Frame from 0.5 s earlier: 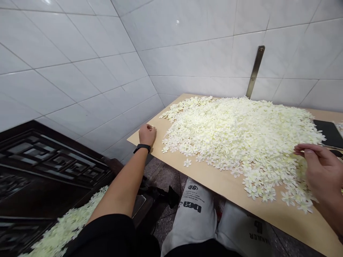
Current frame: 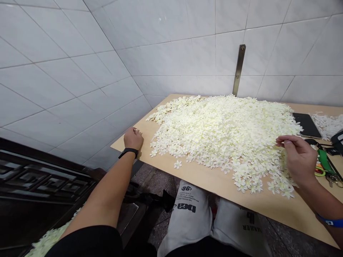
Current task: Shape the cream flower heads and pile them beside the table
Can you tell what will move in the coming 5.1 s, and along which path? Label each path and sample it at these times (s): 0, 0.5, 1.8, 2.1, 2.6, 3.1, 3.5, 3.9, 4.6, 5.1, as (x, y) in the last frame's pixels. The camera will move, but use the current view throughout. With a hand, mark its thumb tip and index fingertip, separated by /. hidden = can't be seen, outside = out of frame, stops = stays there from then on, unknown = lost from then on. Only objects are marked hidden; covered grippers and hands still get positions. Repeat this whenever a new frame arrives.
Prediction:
small stack of cream fabric flowers: (135, 131) (158, 109) hidden hidden (279, 140) (277, 144) hidden hidden hidden (279, 146)
left hand: (140, 131)/(139, 132) (161, 108)/(160, 111) (271, 132)/(279, 128) (273, 142)/(287, 137) (274, 147)/(287, 138) (279, 155)/(288, 137) (269, 145)/(287, 137) (277, 149)/(294, 138) (275, 151)/(291, 133) (280, 151)/(289, 145)
right hand: (284, 141)/(280, 140) (283, 140)/(278, 138) (280, 132)/(276, 130) (279, 141)/(273, 146) (271, 144)/(269, 147) (275, 140)/(272, 153) (273, 143)/(270, 152) (279, 143)/(278, 158) (279, 140)/(282, 156) (279, 146)/(273, 159)

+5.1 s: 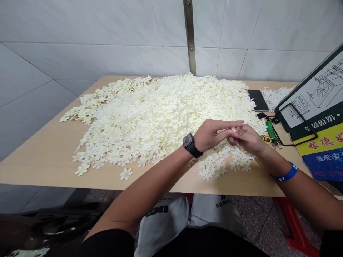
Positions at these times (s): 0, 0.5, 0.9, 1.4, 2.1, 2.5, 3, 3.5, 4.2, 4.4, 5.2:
small stack of cream fabric flowers: (234, 129) (230, 128) (231, 124) (233, 120) (224, 115) (221, 115) (230, 121) (227, 116) (232, 121) (233, 120) (228, 114)
left hand: (237, 133)/(244, 125) (223, 128)/(244, 116) (229, 127)/(238, 113) (232, 122)/(234, 116) (229, 118)/(230, 110) (228, 116)/(231, 108) (234, 127)/(240, 109) (230, 119)/(233, 110) (237, 130)/(236, 116) (236, 128)/(236, 116) (233, 121)/(232, 110)
right hand: (234, 128)/(232, 142) (230, 125)/(231, 134) (233, 122)/(232, 122) (234, 119)/(234, 122) (233, 118)/(236, 118) (238, 118)/(237, 117) (234, 122)/(231, 123) (240, 117)/(239, 122) (236, 122)/(232, 124) (237, 120)/(233, 123) (236, 119)/(237, 114)

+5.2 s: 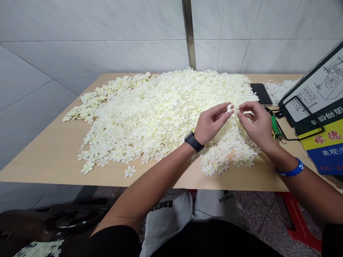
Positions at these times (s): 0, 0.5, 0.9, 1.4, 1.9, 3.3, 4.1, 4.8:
small stack of cream fabric flowers: (230, 109) (235, 115) (236, 114) (230, 109) (234, 116) (236, 116) (232, 111) (234, 115)
left hand: (235, 115)/(234, 104) (240, 123)/(239, 110) (238, 121)/(238, 110) (236, 115)/(234, 104) (239, 122)/(239, 111) (237, 118)/(239, 111) (233, 113)/(233, 107) (236, 118)/(236, 111)
right hand: (239, 114)/(239, 109) (239, 115)/(235, 118) (240, 114)/(238, 117) (240, 114)/(240, 110) (238, 116)/(234, 119) (240, 114)/(239, 119) (238, 115)/(237, 110) (238, 114)/(237, 119)

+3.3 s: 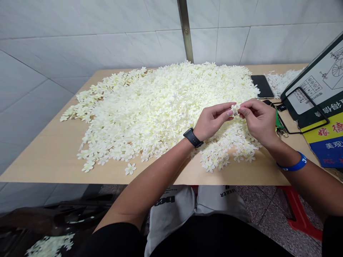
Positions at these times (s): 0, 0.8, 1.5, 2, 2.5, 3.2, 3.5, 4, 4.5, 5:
small stack of cream fabric flowers: (235, 109) (231, 104) (234, 109) (230, 106) (229, 104) (234, 109) (234, 110) (233, 111) (231, 110) (224, 106)
left hand: (237, 112)/(239, 104) (233, 107)/(232, 100) (236, 112)/(236, 104) (231, 106)/(231, 102) (231, 106)/(231, 101) (237, 114)/(236, 104) (236, 112)/(236, 105) (232, 116)/(236, 106) (229, 112)/(230, 111) (222, 107)/(222, 110)
right hand: (240, 107)/(239, 113) (237, 108)/(237, 104) (238, 108)/(237, 113) (241, 106)/(245, 115) (237, 110)/(236, 103) (239, 107)/(238, 112) (238, 108)/(238, 112) (235, 110)/(233, 115) (235, 110)/(233, 115) (239, 106)/(238, 111)

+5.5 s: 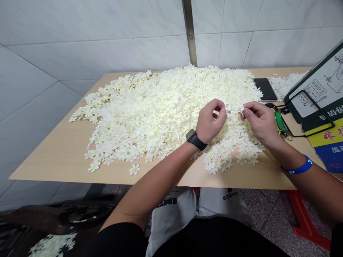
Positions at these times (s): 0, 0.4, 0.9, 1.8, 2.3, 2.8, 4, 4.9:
small stack of cream fabric flowers: (228, 108) (229, 110) (236, 113) (237, 115) (229, 109) (230, 108) (236, 115) (235, 112)
left hand: (224, 110)/(224, 113) (226, 109)/(225, 110) (233, 113)/(235, 115) (238, 113)/(235, 117) (226, 108)/(226, 113) (233, 105)/(226, 114) (241, 117)/(232, 113) (239, 113)/(235, 111)
right hand: (241, 108)/(242, 113) (241, 108)/(242, 116) (239, 110)/(240, 115) (238, 111)/(238, 118) (245, 105)/(245, 113) (238, 113)/(239, 108) (236, 116)/(237, 118) (239, 113)/(237, 113)

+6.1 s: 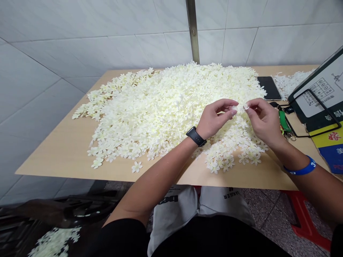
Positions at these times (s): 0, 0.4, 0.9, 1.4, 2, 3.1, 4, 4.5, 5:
left hand: (242, 111)/(239, 106) (247, 116)/(236, 113) (241, 108)/(235, 109) (225, 92)/(229, 86) (90, 114)/(81, 110) (85, 127)/(85, 126) (95, 117)/(93, 116) (91, 119)/(86, 114) (76, 99)/(82, 96)
right hand: (247, 108)/(245, 108) (239, 116)/(238, 118) (246, 108)/(245, 107) (250, 105)/(248, 99) (262, 101)/(251, 95) (257, 108)/(248, 105) (259, 108)/(251, 104) stops

